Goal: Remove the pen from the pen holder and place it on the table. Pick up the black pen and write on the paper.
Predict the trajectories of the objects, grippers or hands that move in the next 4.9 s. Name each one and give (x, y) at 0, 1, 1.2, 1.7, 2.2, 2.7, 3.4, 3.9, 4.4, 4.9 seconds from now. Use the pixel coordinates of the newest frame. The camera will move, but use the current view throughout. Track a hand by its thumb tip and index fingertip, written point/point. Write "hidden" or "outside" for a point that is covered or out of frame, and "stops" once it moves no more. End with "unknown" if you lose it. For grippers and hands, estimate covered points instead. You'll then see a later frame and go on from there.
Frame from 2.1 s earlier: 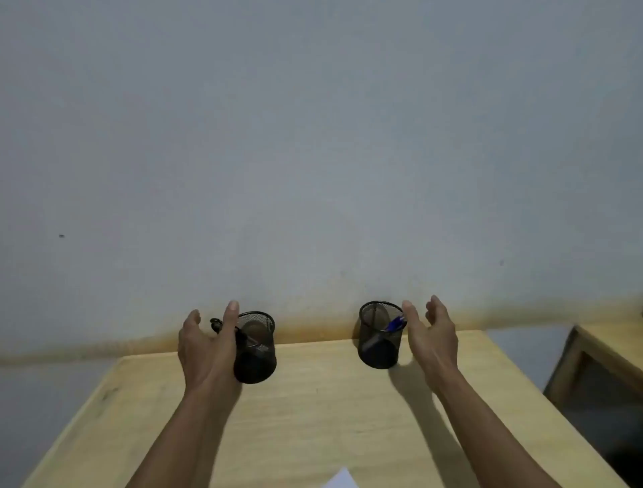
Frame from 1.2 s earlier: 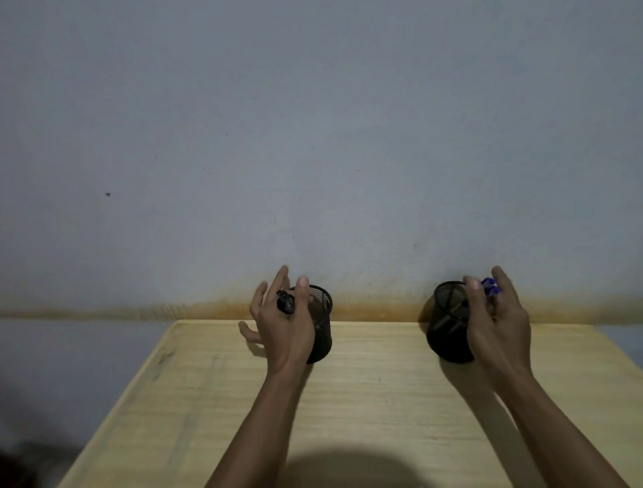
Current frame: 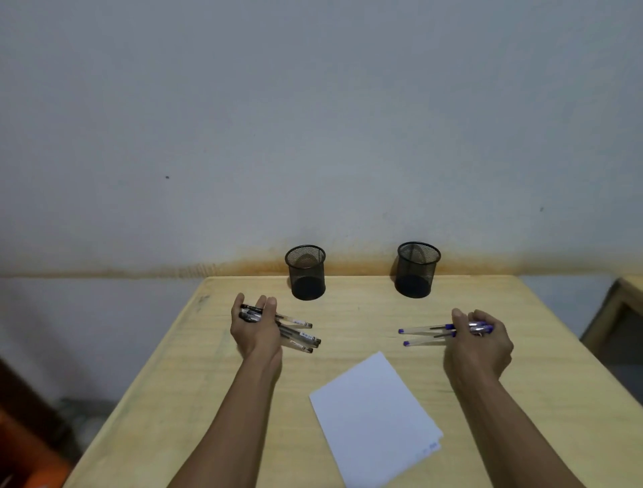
pair of blue pens: (445, 333) (432, 335) stops
black gel pen: hidden (290, 360) (290, 360) (290, 360) (288, 355) (348, 361) (399, 351) (424, 329) (403, 361) (400, 384)
clear pen cap with black clip: hidden hidden hidden (257, 354) (251, 353) (288, 358) (357, 367) (248, 359) (256, 365) (256, 369)
left hand: (274, 298)/(243, 292) (274, 307)/(246, 306) (264, 316)/(235, 308) (239, 361)/(217, 346) (236, 362)/(217, 344) (311, 378)/(313, 346) (361, 370)/(360, 363) (256, 361)/(255, 356) (264, 366)/(254, 371) (339, 436)/(335, 386)
right hand: (457, 310)/(470, 313) (439, 315)/(470, 309) (438, 311)/(465, 301) (297, 351)/(302, 341) (291, 352)/(294, 358) (360, 366)/(353, 369) (390, 354)/(386, 357) (401, 333)/(394, 335) (379, 361)/(372, 363) (358, 390)/(367, 384)

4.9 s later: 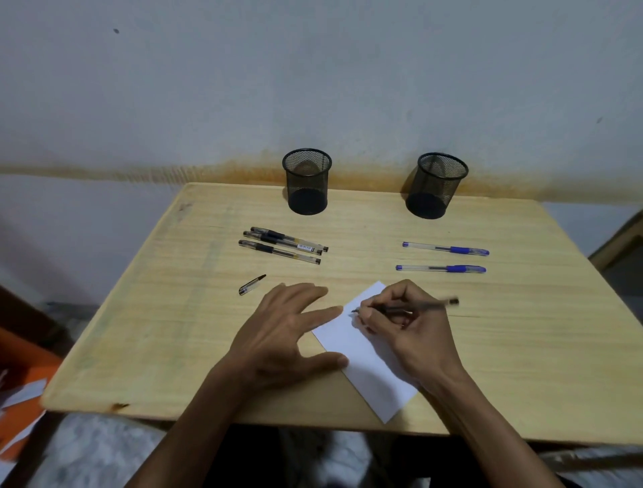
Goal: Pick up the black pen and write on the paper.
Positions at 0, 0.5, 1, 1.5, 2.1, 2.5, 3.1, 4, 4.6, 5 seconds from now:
black gel pen: (406, 306) (390, 317) (381, 321) (380, 319) (382, 317) (383, 316) (392, 311) (441, 312) (456, 307) (442, 303)
clear pen cap with black clip: (251, 285) (251, 285) (251, 285) (251, 285) (251, 285) (251, 285) (251, 285) (255, 283) (384, 318) (383, 323)
left hand: (346, 356)/(339, 306) (335, 356)/(340, 310) (332, 353)/(338, 303) (334, 355)/(340, 303) (332, 355)/(340, 304) (334, 354)/(340, 303) (333, 354)/(340, 301) (253, 289)/(250, 289) (366, 314)/(376, 310) (378, 323)/(388, 311)
right hand: (367, 312)/(378, 307) (342, 333)/(344, 323) (330, 324)/(341, 327) (329, 326)/(339, 329) (331, 327)/(343, 329) (334, 327)/(346, 329) (344, 320)/(358, 323) (405, 318)/(414, 307) (442, 321)/(432, 308) (434, 318)/(421, 308)

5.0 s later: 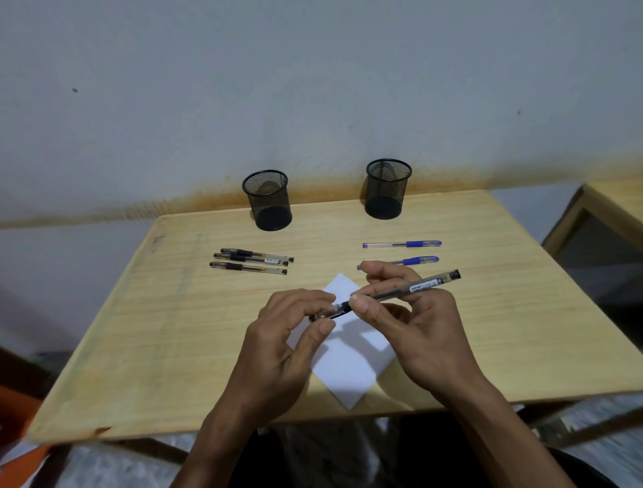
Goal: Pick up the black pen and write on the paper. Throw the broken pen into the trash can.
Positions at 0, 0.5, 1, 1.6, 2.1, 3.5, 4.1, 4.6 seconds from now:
black gel pen: (392, 293) (368, 294) (374, 299) outside outside hidden hidden hidden
clear pen cap with black clip: (325, 315) (308, 302) (333, 300) outside outside hidden hidden hidden
clear pen cap with black clip: hidden hidden hidden hidden hidden hidden (222, 265) (208, 265)
left hand: (320, 315)/(331, 304) (299, 301)/(311, 301) (326, 296)/(330, 300) (534, 313)/(513, 282) (625, 366)/(586, 315) (562, 324)/(548, 291) (243, 294)/(223, 274) (211, 306)/(187, 286)
right hand: (358, 302)/(351, 295) (336, 302)/(336, 290) (355, 303)/(353, 289) outside outside (635, 350)/outside (330, 273)/(336, 248) (250, 264)/(253, 265)

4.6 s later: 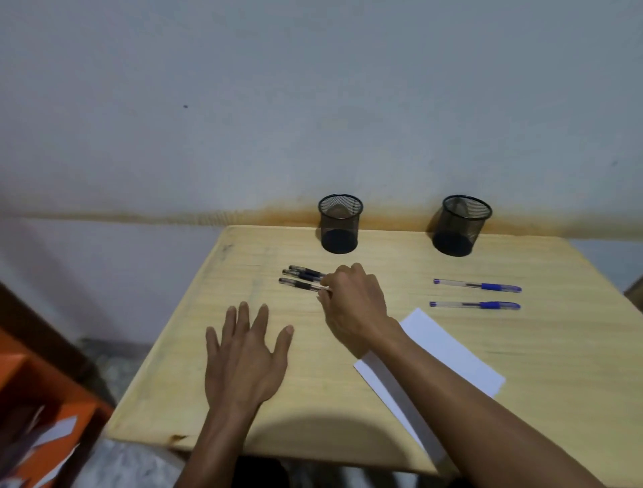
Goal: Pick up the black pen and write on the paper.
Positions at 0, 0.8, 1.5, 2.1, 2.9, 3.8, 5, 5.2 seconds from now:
black gel pen: (313, 288) (358, 316) (552, 270) (459, 320) (416, 337) (409, 349) (412, 346) (413, 345)
clear pen cap with black clip: (287, 282) (329, 310) (363, 300) (312, 312) stops
left hand: (287, 324)/(261, 300) (326, 321)/(322, 287) (354, 301)/(360, 299) (307, 309)/(304, 311) (375, 385)/(379, 343) (372, 384)/(376, 342) (372, 383)/(376, 338) (372, 384)/(377, 337)
right hand: (325, 286)/(325, 287) (377, 316)/(376, 323) (536, 262)/(537, 266) (426, 324)/(430, 323) (378, 358)/(382, 351) (367, 363)/(381, 363) (373, 359)/(383, 360) (373, 357)/(383, 360)

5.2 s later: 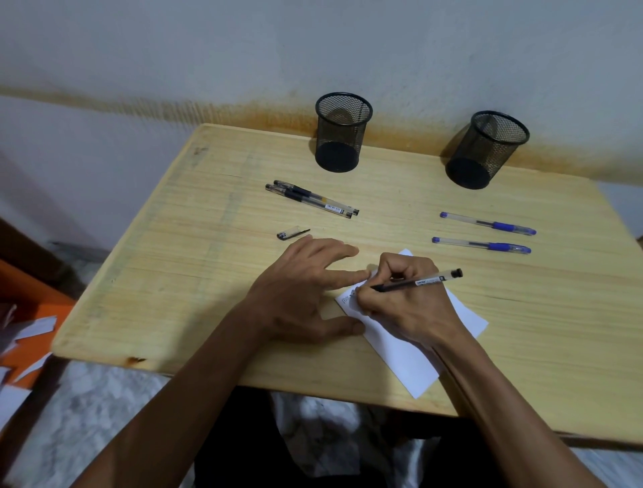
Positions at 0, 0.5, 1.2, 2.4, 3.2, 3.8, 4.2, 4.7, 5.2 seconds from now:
black gel pen: (408, 283) (408, 281) (486, 286) (561, 296) (495, 292) (408, 205) (377, 198) (379, 201) (382, 204)
clear pen cap with black clip: (292, 234) (292, 234) (297, 235) (441, 279) (432, 285) (407, 155) (376, 170) (378, 173) (379, 176)
left hand: (359, 320)/(370, 271) (358, 319)/(370, 270) (299, 244)/(291, 227) (426, 278)/(439, 269) (416, 280)/(417, 277) (316, 223)/(292, 206) (312, 230)/(277, 200) stops
right hand: (363, 293)/(375, 296) (364, 296)/(377, 298) (426, 281)/(435, 269) (514, 292)/(496, 276) (521, 293)/(522, 276) (404, 191)/(416, 209) (384, 195)/(388, 198) (340, 194)/(345, 195) (329, 203)/(338, 201)

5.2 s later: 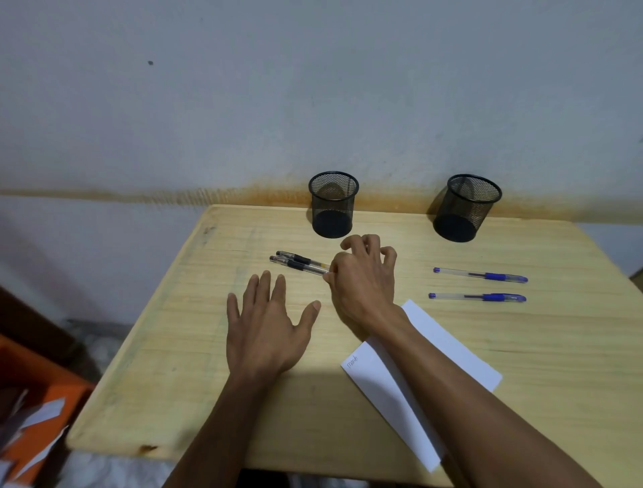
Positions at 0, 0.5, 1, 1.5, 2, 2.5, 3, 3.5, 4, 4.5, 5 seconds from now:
black gel pen: (309, 268) (351, 281) (390, 286) (429, 297) (474, 306) (438, 324) (411, 328) (409, 335) (411, 332) (414, 332) (418, 331)
clear pen cap with black clip: (278, 260) (314, 282) (341, 305) (369, 317) (303, 311) stops
left hand: (313, 297)/(278, 270) (313, 299)/(278, 264) (347, 312)/(349, 294) (366, 317)/(372, 312) (296, 312)/(295, 310) (356, 363)/(342, 329) (362, 379)/(353, 350) stops
right hand: (328, 270)/(336, 266) (380, 276)/(382, 282) (406, 272)/(406, 273) (414, 295)/(406, 303) (460, 298)/(444, 309) (391, 333)/(397, 333) (373, 352)/(378, 342) (370, 352)/(383, 353) (370, 352)/(387, 353) (375, 352)/(390, 352) (379, 347)/(392, 349)

